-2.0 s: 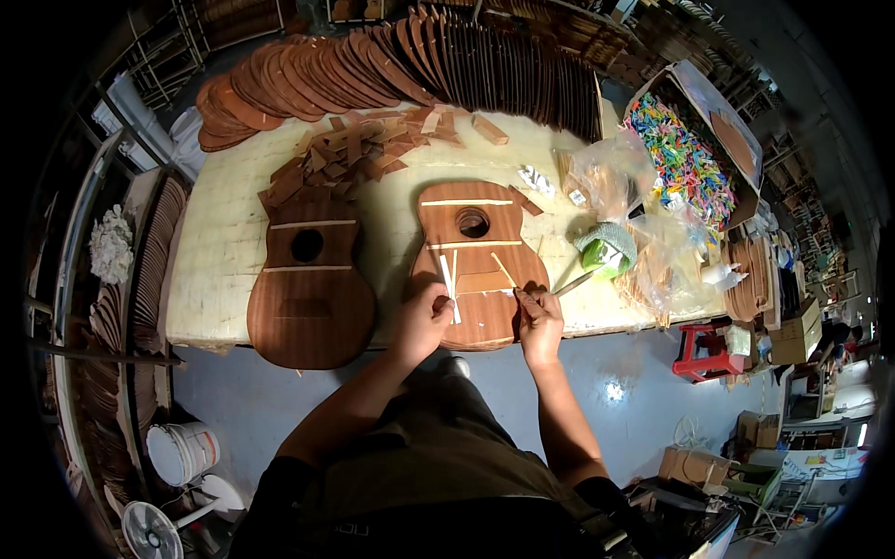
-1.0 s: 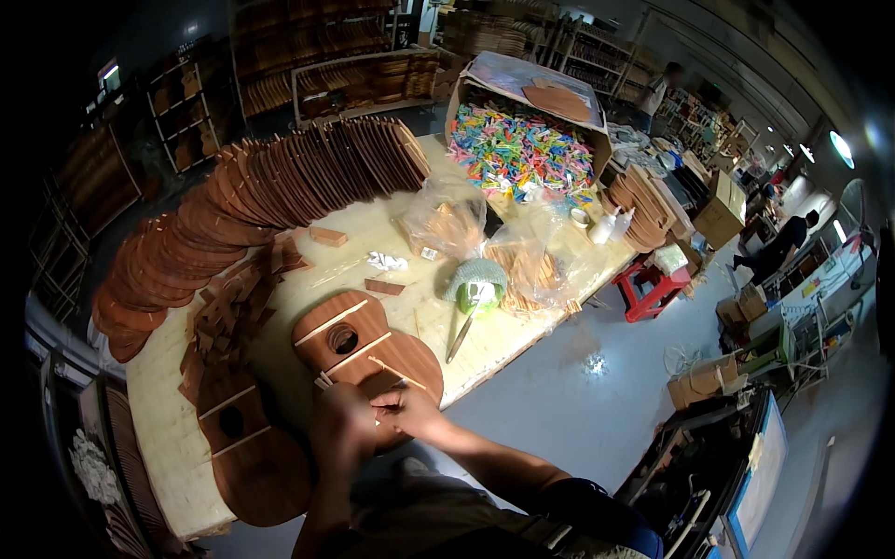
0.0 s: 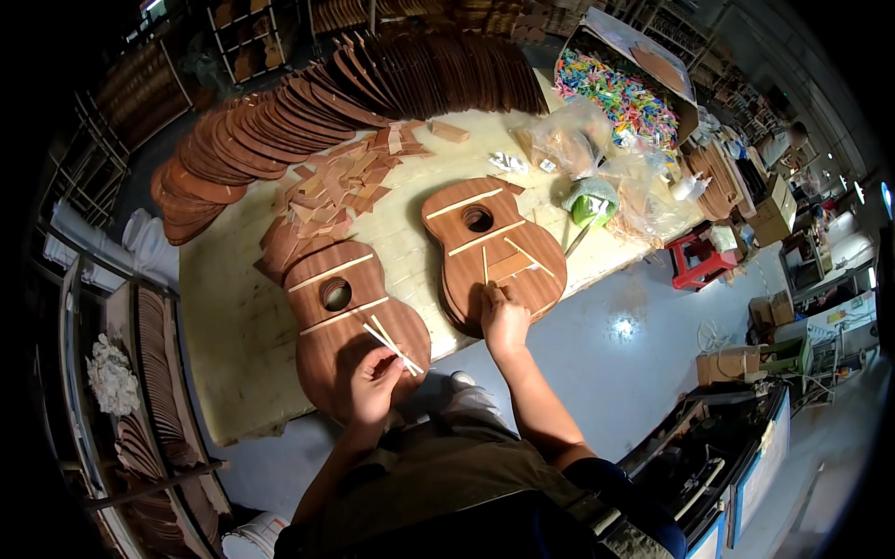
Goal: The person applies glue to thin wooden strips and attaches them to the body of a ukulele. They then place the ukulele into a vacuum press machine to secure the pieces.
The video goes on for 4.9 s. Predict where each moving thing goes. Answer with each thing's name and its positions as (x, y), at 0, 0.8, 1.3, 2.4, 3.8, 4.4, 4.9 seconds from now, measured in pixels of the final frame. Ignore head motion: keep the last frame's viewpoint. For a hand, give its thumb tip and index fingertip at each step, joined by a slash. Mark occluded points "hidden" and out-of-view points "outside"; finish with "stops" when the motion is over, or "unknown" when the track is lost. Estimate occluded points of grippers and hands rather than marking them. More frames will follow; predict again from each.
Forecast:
thin wooden brace strip: (389, 348) (354, 345) (335, 352) (335, 350) hidden hidden (332, 376)
thin wooden brace strip: (393, 344) (375, 336) (374, 334) (373, 334) hidden hidden (385, 355)
left hand: (399, 361)/(398, 349) (369, 362)/(363, 349) (337, 379)/(335, 364) (335, 377)/(331, 369) (460, 480)/(469, 474) outside/(495, 558) outside
right hand: (488, 296)/(488, 292) (398, 360)/(399, 355) (408, 349)/(400, 343) (400, 354)/(394, 344) outside outside outside

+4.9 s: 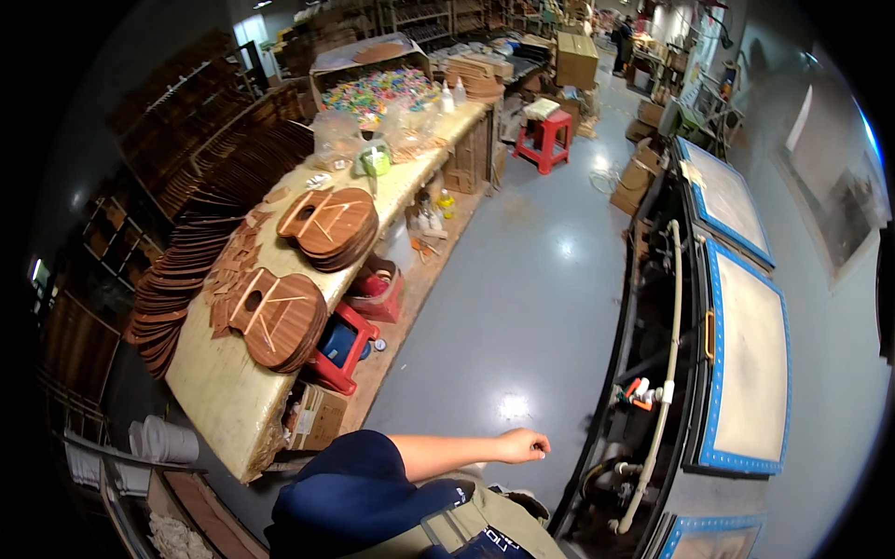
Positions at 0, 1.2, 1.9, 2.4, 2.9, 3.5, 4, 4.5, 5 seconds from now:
braced wooden ukulele soundboard: hidden hidden hidden outside outside (622, 416) (370, 254) (360, 55) (317, 119)
blue-framed press lid with taped handle: (713, 539) outside hidden hidden hidden hidden hidden hidden hidden
left hand: (542, 457)/(546, 451) (610, 527)/(617, 522) outside outside (689, 552)/(691, 544) (564, 443)/(589, 432) (388, 307)/(374, 271) (338, 234)/(333, 226) (321, 271)/(326, 277)
right hand: (613, 519)/(612, 515) outside unknown

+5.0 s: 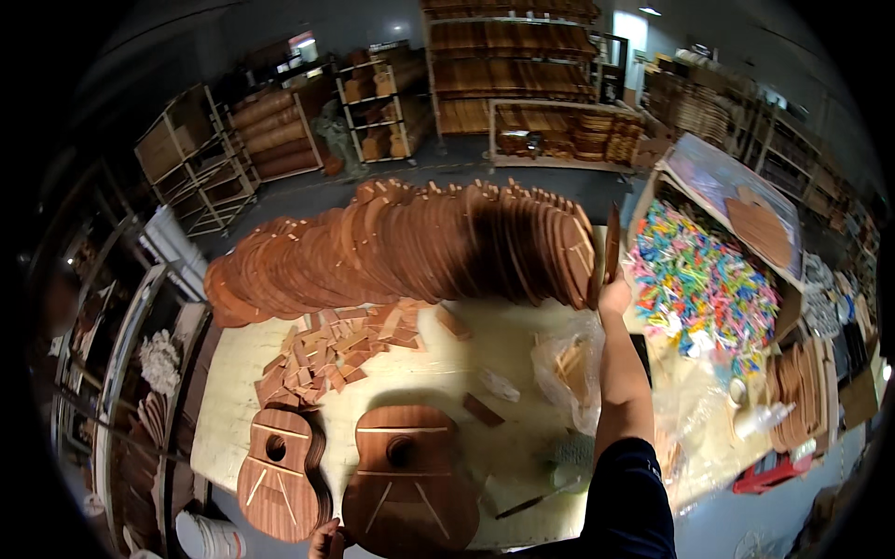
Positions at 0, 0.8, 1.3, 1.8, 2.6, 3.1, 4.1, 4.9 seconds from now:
ukulele soundboard with pale bridge plate: (410, 478) (410, 478) (410, 478) (421, 484) (316, 463) (269, 456) outside hidden
ukulele soundboard with brown bridge plate: (277, 474) (277, 474) (277, 474) (277, 474) (277, 474) (332, 500) outside hidden
thin wooden brace strip: (431, 510) (431, 510) (431, 510) (431, 510) (349, 494) (287, 488) outside hidden
thin wooden brace strip: (379, 509) (379, 509) (379, 509) (379, 509) (301, 475) (250, 474) (292, 558) hidden
thin wooden brace strip: (256, 486) (256, 486) (256, 486) (256, 486) (256, 486) (290, 558) outside hidden
thin wooden brace strip: (287, 499) (287, 499) (287, 499) (287, 499) hidden hidden outside hidden
left hand: (328, 531)/(339, 525) (397, 544)/(400, 539) (401, 551)/(402, 549) outside/(394, 558) (336, 555)/(338, 543) (270, 514)/(275, 508) outside unknown
right hand: (604, 274)/(613, 262) (518, 457)/(520, 448) (495, 494)/(505, 485) (515, 482)/(525, 476) (392, 494)/(398, 485) (341, 493)/(347, 482) unknown

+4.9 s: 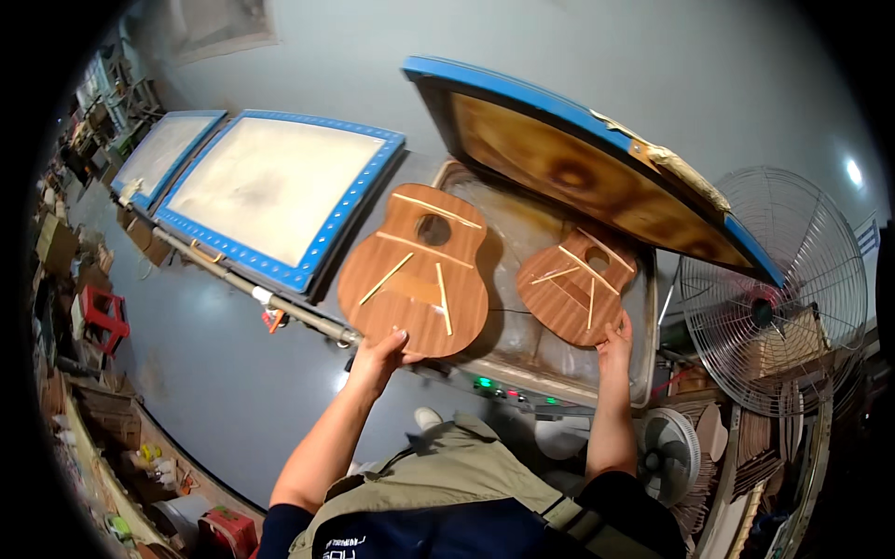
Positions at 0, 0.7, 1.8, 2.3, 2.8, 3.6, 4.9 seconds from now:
ukulele soundboard with pale bridge plate: (418, 271) (473, 261) hidden hidden hidden hidden hidden
ukulele soundboard with brown bridge plate: (578, 282) (596, 286) hidden hidden hidden hidden hidden
blue-framed press lid with taped handle: (587, 165) (565, 175) (505, 270) (511, 270) (496, 282) hidden hidden
thin wooden brace strip: (443, 298) (489, 283) hidden hidden hidden hidden hidden
thin wooden brace strip: (386, 278) (448, 262) hidden hidden hidden hidden hidden
thin wooden brace strip: (555, 274) (579, 280) hidden hidden hidden hidden hidden
left hand: (402, 334)/(404, 324) (440, 334)/(406, 317) (361, 379)/(320, 356) (317, 459)/(314, 457) (329, 482)/(329, 481) outside outside
right hand: (606, 324)/(620, 312) (671, 217)/(692, 200) (517, 394)/(520, 360) (521, 395)/(519, 358) (514, 379)/(509, 345) (312, 406)/(319, 405) (84, 478)/(86, 474)

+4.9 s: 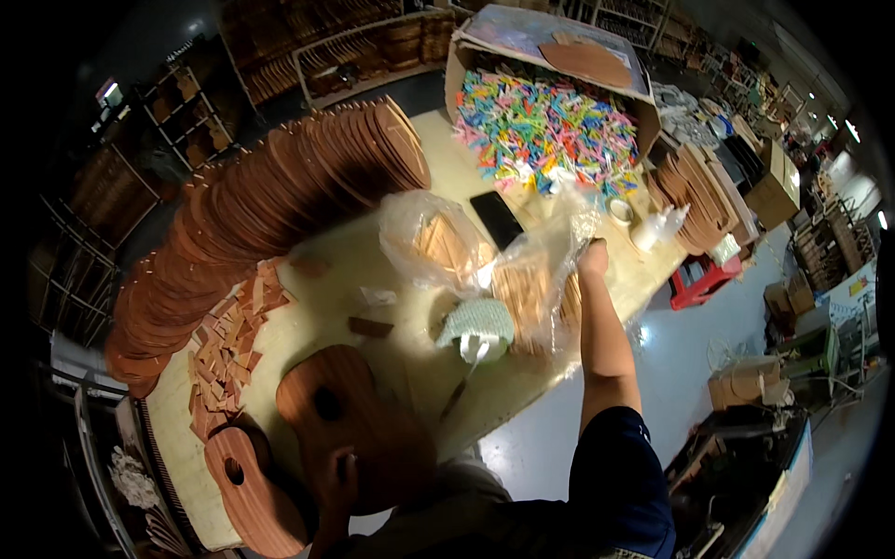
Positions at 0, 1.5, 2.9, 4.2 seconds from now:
bunch of thin wooden strips: hidden (357, 453) (375, 454) (379, 456)
left hand: (350, 460)/(349, 453) (379, 486)/(372, 488) (373, 473)/(367, 469) (361, 473)/(364, 464)
right hand: (584, 244)/(586, 247) (385, 449)/(375, 429) (400, 440)/(395, 437) (558, 297)/(560, 298)

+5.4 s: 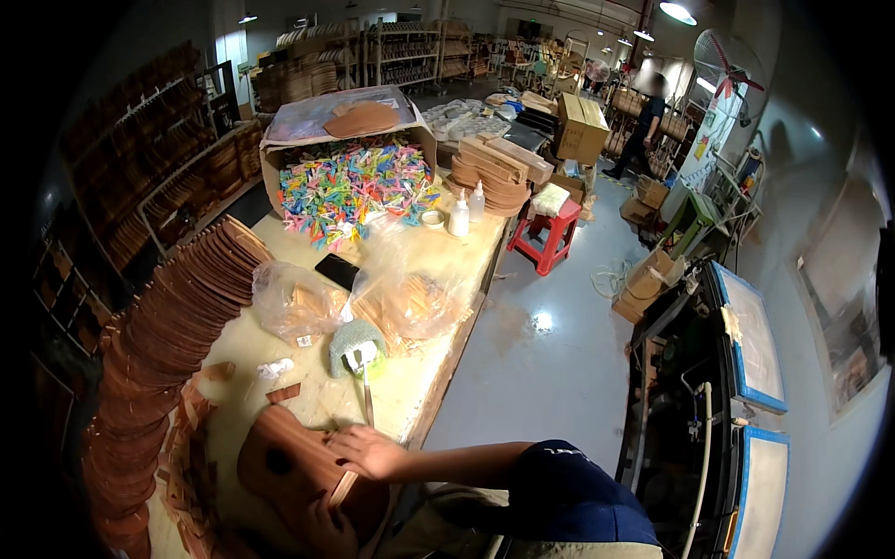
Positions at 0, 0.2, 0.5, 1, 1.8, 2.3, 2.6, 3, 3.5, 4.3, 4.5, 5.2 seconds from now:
bunch of thin wooden strips: (343, 488) (345, 487) (340, 489) (340, 491) (315, 487) (340, 464) (311, 458) (303, 466) (331, 474) (300, 487) (289, 490) (284, 485)
white glue toothbrush: (362, 366) (362, 366) (362, 366) (367, 376) (378, 356) (328, 404) (344, 492) (351, 506) (346, 370) (361, 358) stops
left hand: (336, 512)/(327, 498) (337, 510)/(331, 497) (337, 511)/(333, 497) (334, 510)/(330, 496) (314, 492)/(311, 486) (325, 464)/(344, 455) (299, 461)/(314, 450) (293, 467)/(304, 453) (315, 479)/(332, 470) (301, 496)/(296, 481) (290, 493)/(286, 486) (287, 485)/(283, 492)
right hand: (349, 480)/(333, 453) (362, 491)/(347, 449) (356, 452)/(362, 413) (372, 391)/(378, 392) (399, 350)/(401, 349) (364, 411)/(352, 396) (380, 472)/(360, 469) (377, 480)/(356, 477) (366, 387)/(365, 380) (316, 470)/(315, 468) (292, 423)/(286, 424) (303, 430)/(297, 403)

